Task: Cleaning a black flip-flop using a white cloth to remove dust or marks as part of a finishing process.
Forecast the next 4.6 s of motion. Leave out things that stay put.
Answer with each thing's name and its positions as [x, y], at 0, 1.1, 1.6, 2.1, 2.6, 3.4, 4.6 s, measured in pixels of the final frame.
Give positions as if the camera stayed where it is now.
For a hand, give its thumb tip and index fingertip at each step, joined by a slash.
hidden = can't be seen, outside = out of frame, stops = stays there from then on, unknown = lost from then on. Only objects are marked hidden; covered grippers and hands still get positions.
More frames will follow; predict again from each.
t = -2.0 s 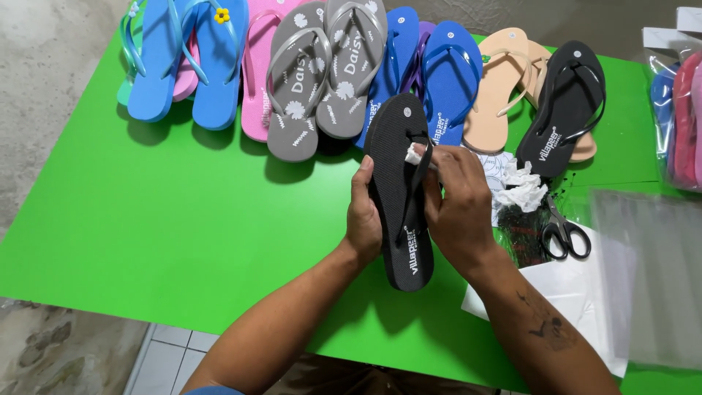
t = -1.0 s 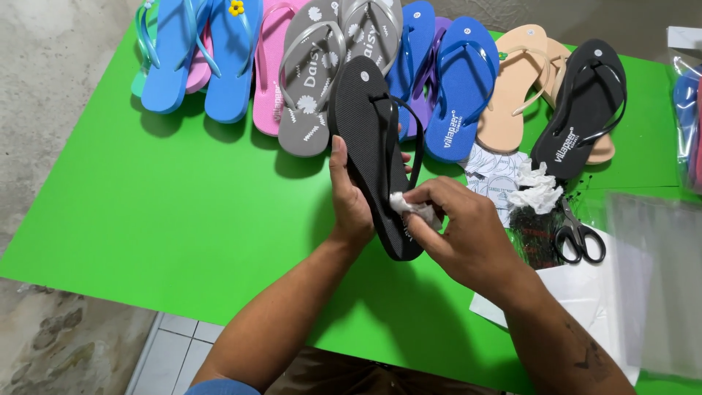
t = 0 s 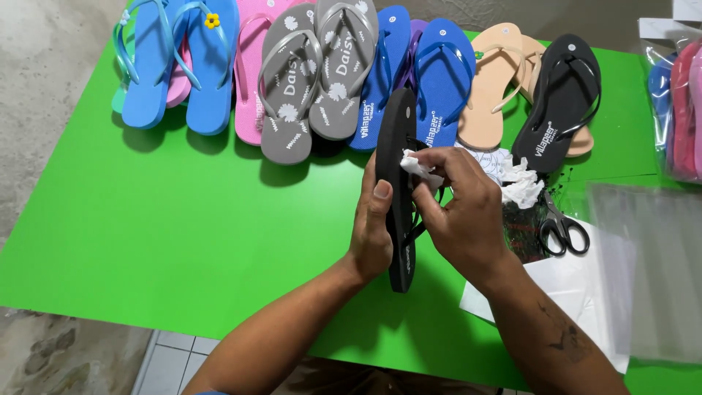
black flip-flop: [400, 189] [416, 201] [420, 207] [392, 188] [391, 182] [365, 162] [355, 154]
small white cloth: [417, 167] [459, 153] [445, 148] [427, 186] [393, 186] [383, 222] [419, 253]
left hand: [383, 179]/[390, 131] [395, 193]/[408, 149] [402, 195]/[418, 155] [355, 166]/[401, 143] [354, 155]/[402, 140] [314, 140]/[382, 140] [340, 137]/[363, 133]
right hand: [423, 175]/[418, 162] [454, 160]/[465, 142] [442, 155]/[446, 140] [431, 191]/[429, 176] [404, 195]/[395, 183] [387, 225]/[381, 220] [417, 259]/[407, 257]

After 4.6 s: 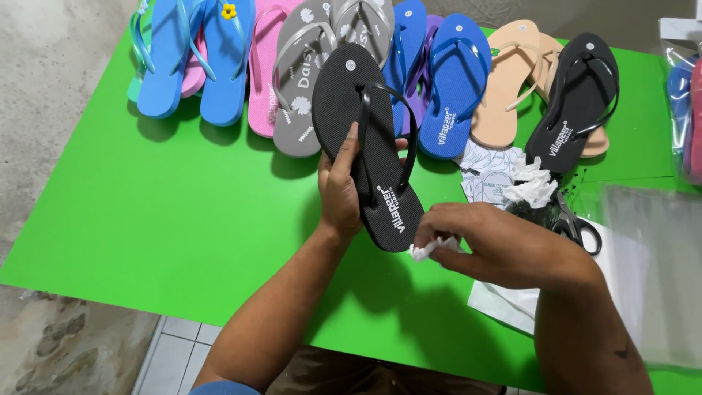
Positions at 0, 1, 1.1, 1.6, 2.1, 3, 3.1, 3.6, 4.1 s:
black flip-flop: [370, 148] [401, 167] [402, 166] [388, 157] [403, 168] [440, 202] [440, 202] [435, 195] [411, 175]
small white cloth: [431, 248] [446, 172] [428, 181] [419, 176] [431, 156] [524, 120] [489, 133] [494, 129] [513, 127]
left hand: [355, 130]/[378, 127] [404, 173]/[364, 127] [399, 174]/[365, 124] [393, 170]/[349, 118] [403, 179]/[369, 122] [435, 213]/[421, 149] [435, 213]/[421, 149] [431, 207]/[412, 145] [408, 182]/[387, 130]
right hand: [429, 255]/[419, 252] [445, 181]/[441, 153] [425, 186]/[420, 172] [415, 181]/[413, 169] [436, 159]/[427, 151] [514, 118]/[520, 109] [478, 132]/[484, 119] [485, 127]/[491, 117] [507, 122]/[514, 115]

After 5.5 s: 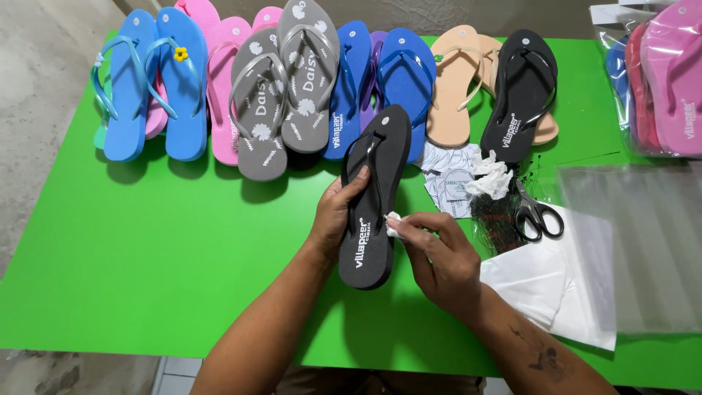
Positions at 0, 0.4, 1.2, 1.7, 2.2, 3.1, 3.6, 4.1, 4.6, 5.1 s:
black flip-flop: [374, 195] [373, 194] [371, 192] [325, 166] [362, 179] [442, 194] [433, 177] [409, 153] [397, 148] [394, 142]
small white cloth: [394, 225] [391, 234] [392, 236] [412, 255] [463, 231] [552, 167] [486, 171] [451, 199] [389, 231] [396, 228]
left hand: [370, 169]/[372, 173] [370, 168]/[372, 169] [371, 167]/[370, 167] [306, 153]/[297, 140] [266, 143]/[285, 126] [383, 204]/[405, 185] [389, 194]/[402, 179] [377, 182]/[382, 167] [373, 181]/[375, 164] [368, 183]/[366, 162]
right hand: [404, 233]/[392, 222] [404, 240]/[389, 232] [404, 241]/[389, 234] [424, 248]/[408, 253] [450, 208]/[440, 212] [557, 151]/[570, 151] [480, 174]/[482, 163] [450, 204]/[451, 195] [388, 239]/[383, 235] [394, 237]/[388, 228]

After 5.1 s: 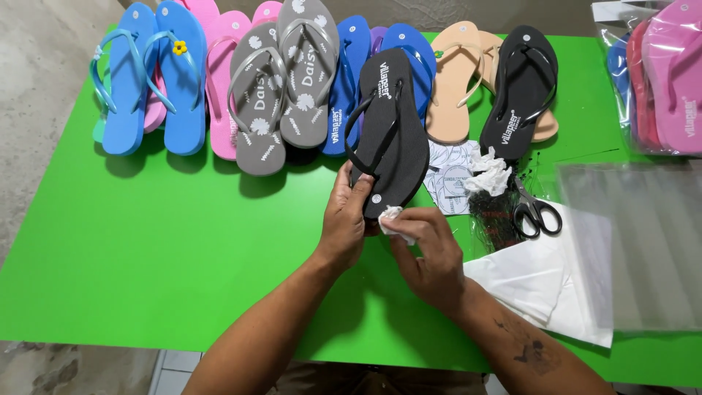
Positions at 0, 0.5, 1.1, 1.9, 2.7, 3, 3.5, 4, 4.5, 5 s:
black flip-flop: [393, 135] [364, 120] [346, 159] [416, 201] [364, 140] [391, 108] [348, 104] [348, 105] [353, 109] [356, 117]
small white cloth: [393, 221] [450, 205] [440, 201] [502, 195] [434, 223] [433, 222] [429, 219] stops
left hand: [366, 176]/[365, 155] [385, 188]/[371, 158] [395, 185]/[382, 169] [370, 221]/[392, 211] [337, 142]/[338, 141] [383, 189]/[376, 169] [344, 164]/[302, 134] [382, 185]/[328, 132] [385, 194]/[334, 138] [379, 184]/[334, 135]
right hand: [391, 230]/[385, 220] [457, 203]/[456, 206] [434, 208]/[436, 208] [515, 151]/[493, 154] [411, 206]/[411, 213] [413, 195]/[410, 188] [405, 204]/[406, 184] [399, 208]/[400, 189] [397, 208]/[398, 191] [399, 205]/[397, 200]

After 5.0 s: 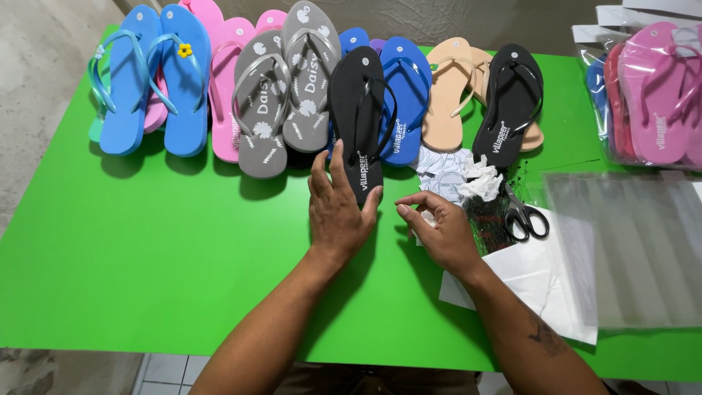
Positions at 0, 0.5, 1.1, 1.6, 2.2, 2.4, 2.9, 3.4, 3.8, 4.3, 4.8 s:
black flip-flop: [358, 125] [371, 130] stops
black flip-flop: [509, 106] [509, 106] [509, 104] [513, 93] [498, 62] [373, 158] [383, 212] [406, 247] [402, 246] [411, 245] [406, 241]
small white cloth: [427, 221] [519, 145] hidden hidden hidden [438, 222] [452, 206] [441, 203] [448, 206] [451, 200] [448, 212]
left hand: [379, 189]/[338, 142] [380, 190]/[343, 142] [392, 194]/[353, 148] [390, 194]/[351, 146] [379, 178]/[353, 140] [313, 163]/[348, 142] [382, 176]/[378, 166] [419, 218]/[418, 192] [416, 218]/[414, 194] [432, 215]/[441, 195] [417, 202]/[431, 206]
right hand: [399, 209]/[397, 205] [489, 129]/[496, 128] [486, 134]/[520, 147] [503, 126]/[527, 139] [511, 119]/[513, 136] [415, 213]/[414, 218] [449, 214]/[449, 194] [440, 208]/[441, 185] [440, 200]/[435, 194] [445, 199]/[436, 196] [440, 201]/[434, 201]

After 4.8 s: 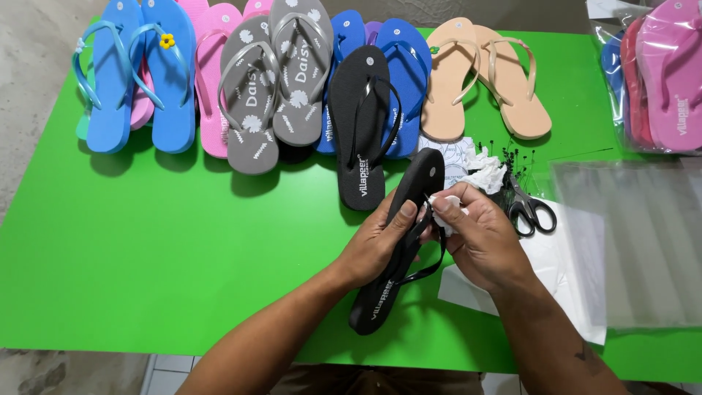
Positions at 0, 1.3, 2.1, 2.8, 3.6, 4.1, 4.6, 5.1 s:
black flip-flop: [399, 244] [395, 243] [386, 225] [360, 208] [369, 215] [376, 221] [362, 213] [369, 212]
small white cloth: [445, 211] [439, 215] [431, 218] [433, 220] [412, 224] [448, 194] [423, 237] [444, 212]
left hand: [411, 201]/[427, 205] [412, 202]/[420, 184] [389, 187]/[407, 188] [334, 173]/[357, 152] [357, 192]/[339, 150] [363, 189]/[369, 161] [340, 178]/[364, 167] [349, 182]/[368, 166]
right hand: [436, 199]/[431, 199] [433, 206]/[418, 224] [421, 211]/[406, 224] [422, 215]/[409, 227] [404, 223]/[406, 212] [443, 195]/[442, 179] [416, 224]/[404, 237] [446, 195]/[419, 181]

